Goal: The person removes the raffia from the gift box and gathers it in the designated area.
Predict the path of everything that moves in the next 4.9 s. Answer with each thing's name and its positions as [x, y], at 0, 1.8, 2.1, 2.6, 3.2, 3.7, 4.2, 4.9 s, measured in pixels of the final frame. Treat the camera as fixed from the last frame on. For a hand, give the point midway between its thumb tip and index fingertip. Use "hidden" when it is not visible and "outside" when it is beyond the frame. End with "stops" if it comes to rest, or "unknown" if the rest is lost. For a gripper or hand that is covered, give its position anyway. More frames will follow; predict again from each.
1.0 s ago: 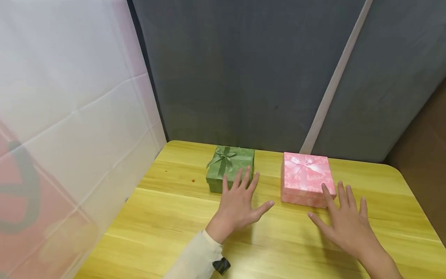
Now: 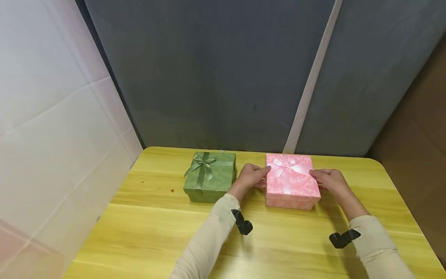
pink gift box lid with bow: [291, 177] [309, 212] [304, 244] [297, 245] stops
left hand: [259, 171] [257, 210] [257, 240] [255, 247] [256, 248] [257, 248] [258, 229] [262, 172]
right hand: [301, 172] [321, 224] [317, 249] [308, 254] [309, 254] [306, 254] [301, 243] [268, 177]

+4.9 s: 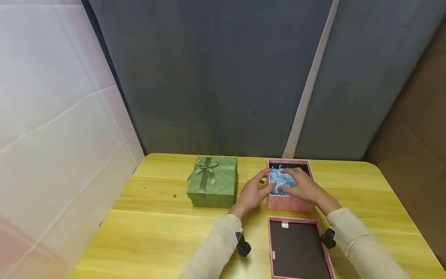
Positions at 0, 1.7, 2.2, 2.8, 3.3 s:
light blue shredded raffia: [282, 180] [327, 156] [335, 187] [346, 200] [346, 200]
left hand: [264, 175] [264, 177] [264, 177] [264, 177] [244, 171]
right hand: [269, 179] [314, 153] [325, 183] [318, 181] [284, 164]

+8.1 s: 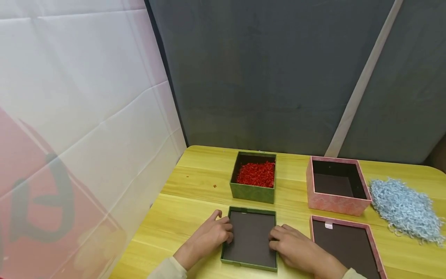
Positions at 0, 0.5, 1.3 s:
left hand: [219, 240] [219, 238] [249, 171]
right hand: [264, 247] [263, 245] [265, 175]

